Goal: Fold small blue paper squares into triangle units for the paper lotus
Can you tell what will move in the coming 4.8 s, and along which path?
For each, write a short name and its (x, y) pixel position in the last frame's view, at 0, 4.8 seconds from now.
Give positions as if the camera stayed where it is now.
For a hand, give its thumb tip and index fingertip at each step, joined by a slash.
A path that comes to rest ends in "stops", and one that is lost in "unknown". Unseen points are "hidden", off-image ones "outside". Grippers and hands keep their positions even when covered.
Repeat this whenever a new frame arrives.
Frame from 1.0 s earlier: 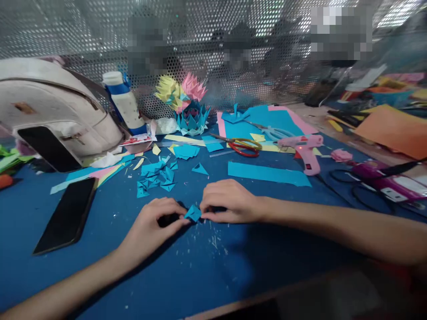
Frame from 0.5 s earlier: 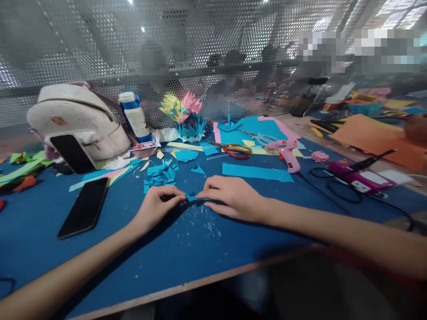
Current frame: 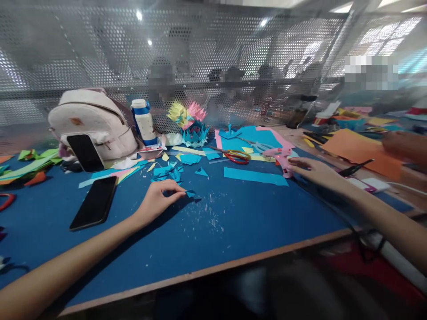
small folded blue paper triangle unit: (190, 194) (180, 183)
pink hot glue gun: (282, 158) (214, 169)
left hand: (185, 192)/(184, 189) (174, 184)/(174, 178)
right hand: (285, 166)/(288, 165) (211, 169)/(220, 181)

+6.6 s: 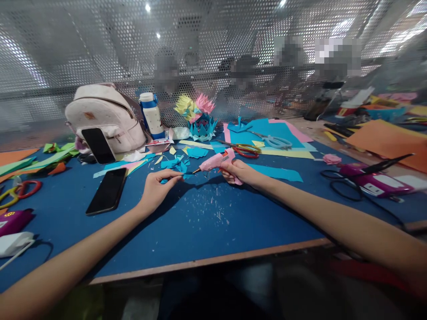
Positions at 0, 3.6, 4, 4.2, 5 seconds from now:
pink hot glue gun: (221, 163) (304, 154) stops
right hand: (219, 162)/(227, 174) (247, 160)/(246, 162) (208, 188)/(219, 192) (213, 188)/(224, 192) (214, 174)/(218, 176)

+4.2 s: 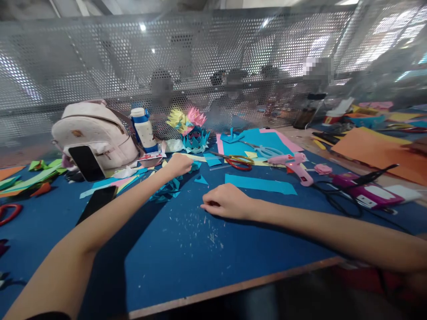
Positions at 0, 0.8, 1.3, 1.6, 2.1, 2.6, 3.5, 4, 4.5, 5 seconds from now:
small blue paper square: hidden (198, 195) (204, 205) (201, 211) (198, 210) stops
right hand: (203, 206)/(216, 210) (204, 192)/(208, 193) (203, 197)/(206, 198) (206, 204)/(203, 202) (210, 212)/(202, 213) (212, 210)/(204, 213) (212, 212)/(204, 214) stops

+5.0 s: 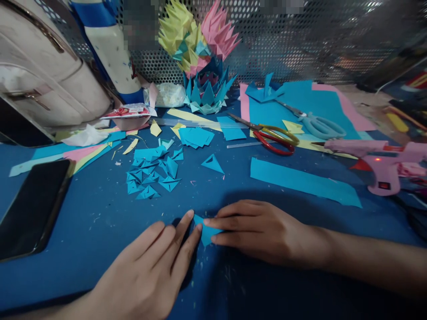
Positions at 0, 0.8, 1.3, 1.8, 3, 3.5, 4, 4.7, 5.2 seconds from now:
small blue paper square: (207, 230) (206, 231) (206, 232) (217, 241) (216, 235) (208, 252) (210, 243) (205, 233) (204, 235)
left hand: (184, 259)/(199, 228) (191, 268)/(209, 244) (191, 274)/(207, 248) (205, 256)/(210, 235) (204, 219)/(205, 220) (204, 224)/(220, 226) (198, 274)/(211, 260) (205, 297)/(218, 253) (204, 299)/(217, 256)
right hand: (234, 247)/(216, 239) (227, 246)/(210, 233) (213, 245)/(198, 221) unknown

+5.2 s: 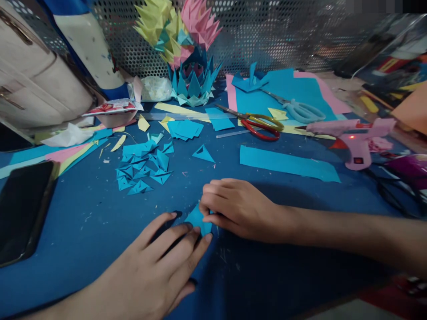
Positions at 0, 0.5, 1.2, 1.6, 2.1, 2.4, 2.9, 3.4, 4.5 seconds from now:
left hand: (202, 278)/(212, 238) (201, 278)/(211, 241) (195, 279)/(210, 249) (195, 269)/(210, 244) (194, 270)/(210, 246) (192, 269)/(208, 245) (193, 272)/(209, 245) (192, 276)/(209, 249) (193, 277)/(210, 249)
right hand: (203, 215)/(207, 215) (203, 216)/(205, 214) (202, 218)/(207, 216) (202, 217)/(207, 215) (202, 216)/(207, 215) (203, 217)/(207, 216) (205, 217)/(207, 215) (208, 233)/(209, 230) (202, 235)/(203, 223)

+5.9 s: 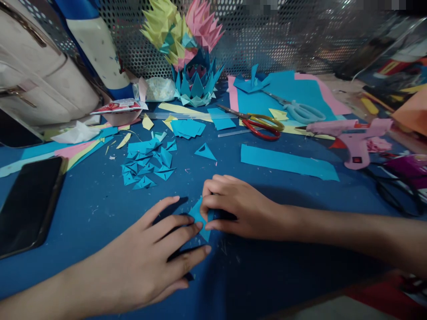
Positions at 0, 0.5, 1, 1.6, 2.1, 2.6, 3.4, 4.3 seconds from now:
small blue paper square: (199, 218) (199, 217) (201, 218) (204, 214) (204, 214) (207, 217) (210, 216) (206, 215)
left hand: (193, 280)/(210, 250) (195, 283)/(213, 239) (197, 281)/(213, 241) (199, 286)/(213, 243) (199, 286)/(210, 242) (194, 249)/(205, 234) (206, 220)/(209, 218) (184, 275)/(198, 241)
right hand: (203, 228)/(204, 217) (203, 230)/(204, 217) (203, 215)/(208, 210) (225, 223)/(215, 221) (227, 213)/(227, 210) (226, 242)/(212, 226) (228, 247)/(211, 232) (231, 240)/(216, 230)

